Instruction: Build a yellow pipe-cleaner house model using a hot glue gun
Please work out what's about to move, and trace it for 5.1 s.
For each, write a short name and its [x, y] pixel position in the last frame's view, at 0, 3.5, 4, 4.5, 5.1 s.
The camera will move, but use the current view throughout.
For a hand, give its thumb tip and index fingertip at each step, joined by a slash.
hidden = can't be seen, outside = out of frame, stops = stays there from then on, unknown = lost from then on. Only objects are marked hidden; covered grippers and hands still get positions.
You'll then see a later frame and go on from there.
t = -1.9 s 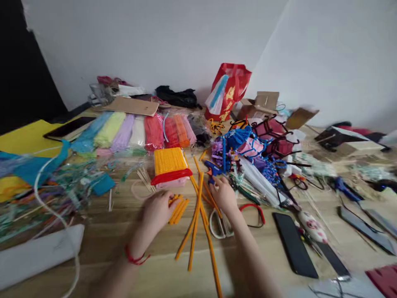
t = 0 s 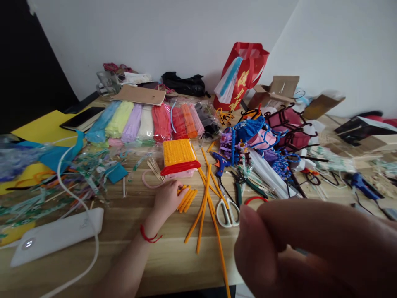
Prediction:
left hand: [187, 189]/[184, 190] [186, 189]/[182, 190] [185, 189]/[182, 190] [183, 186]/[182, 187] [165, 172]/[167, 181]

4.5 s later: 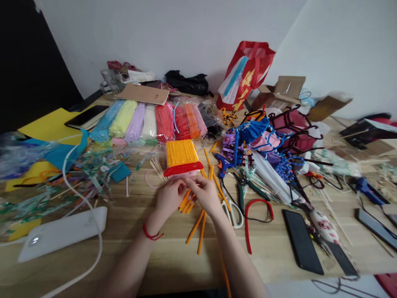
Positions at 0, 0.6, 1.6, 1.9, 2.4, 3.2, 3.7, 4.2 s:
left hand: [185, 186]/[184, 187] [168, 172]/[170, 181] [181, 178]/[182, 190] [181, 178]/[183, 190] [167, 172]/[179, 187] [168, 172]/[178, 186] [168, 172]/[177, 186] [178, 174]/[178, 186]
right hand: [186, 178]/[185, 184] [193, 172]/[191, 180] [195, 181]/[193, 177] stops

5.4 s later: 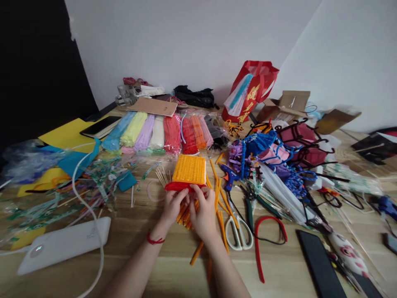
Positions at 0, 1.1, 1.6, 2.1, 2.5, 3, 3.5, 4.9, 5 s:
right hand: [195, 201]/[191, 186] [206, 191]/[205, 187] [205, 189]/[206, 191] [207, 189]/[206, 190] [210, 189]/[208, 191] [209, 188]/[210, 189] [202, 191]/[207, 193] [199, 193]/[206, 191] [199, 193]/[206, 191]

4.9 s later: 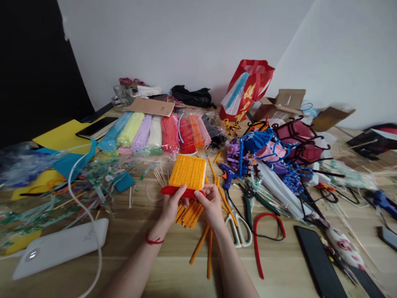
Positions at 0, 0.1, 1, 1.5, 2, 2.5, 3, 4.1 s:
yellow pipe-cleaner house model: [187, 176] [188, 176] [191, 187] [191, 178] stops
left hand: [185, 187]/[185, 199] [185, 188]/[185, 199] [170, 180]/[161, 201] [173, 178]/[173, 179] [176, 180]/[176, 180] [174, 180]/[172, 172] [189, 189]/[174, 169] [190, 189]/[175, 169]

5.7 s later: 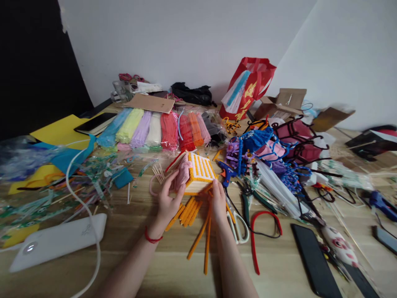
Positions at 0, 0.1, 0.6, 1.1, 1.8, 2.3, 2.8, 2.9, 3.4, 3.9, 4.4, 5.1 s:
yellow pipe-cleaner house model: [194, 173] [194, 172] [190, 172] [194, 169] [202, 185] [204, 185] [202, 187] [202, 185] [201, 183] [197, 181] [196, 181] [189, 184]
left hand: [184, 186]/[180, 171] [183, 187]/[180, 176] [181, 184]/[170, 168] [180, 182]/[178, 172] [186, 189]/[186, 183] [186, 188]/[186, 177] [185, 189]/[191, 181] [185, 188]/[190, 180] [185, 188]/[188, 176] [181, 187]/[186, 177] [182, 184]/[185, 177] [187, 190]/[189, 179]
right hand: [216, 181]/[209, 178] [215, 181]/[209, 178] [211, 183]/[206, 183] [215, 183]/[211, 181] [225, 183]/[216, 181] [225, 183]/[215, 183] [223, 182]/[211, 184] [225, 181]/[212, 181] [212, 190]/[214, 175] [207, 190]/[208, 179] [205, 189]/[208, 180] [197, 194]/[210, 179]

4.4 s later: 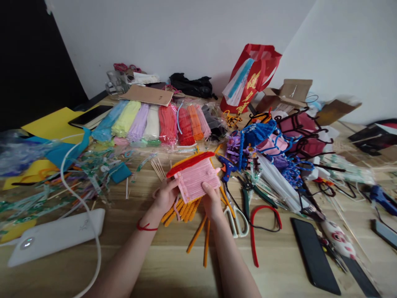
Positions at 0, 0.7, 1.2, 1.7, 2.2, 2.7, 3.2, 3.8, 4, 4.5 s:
yellow pipe-cleaner house model: [195, 176] [188, 179] [187, 179] [188, 180] [189, 180] [179, 170] [191, 176] [191, 169] [183, 168] [193, 167]
left hand: [181, 179]/[184, 171] [186, 185]/[188, 174] stops
right hand: [204, 184]/[207, 175] [196, 189]/[209, 174] [196, 190]/[209, 174] [197, 190]/[208, 173] [196, 189]/[209, 174] [190, 193]/[210, 167] [194, 190]/[205, 171] [186, 196]/[215, 169] [185, 196]/[205, 169] [195, 188]/[212, 176]

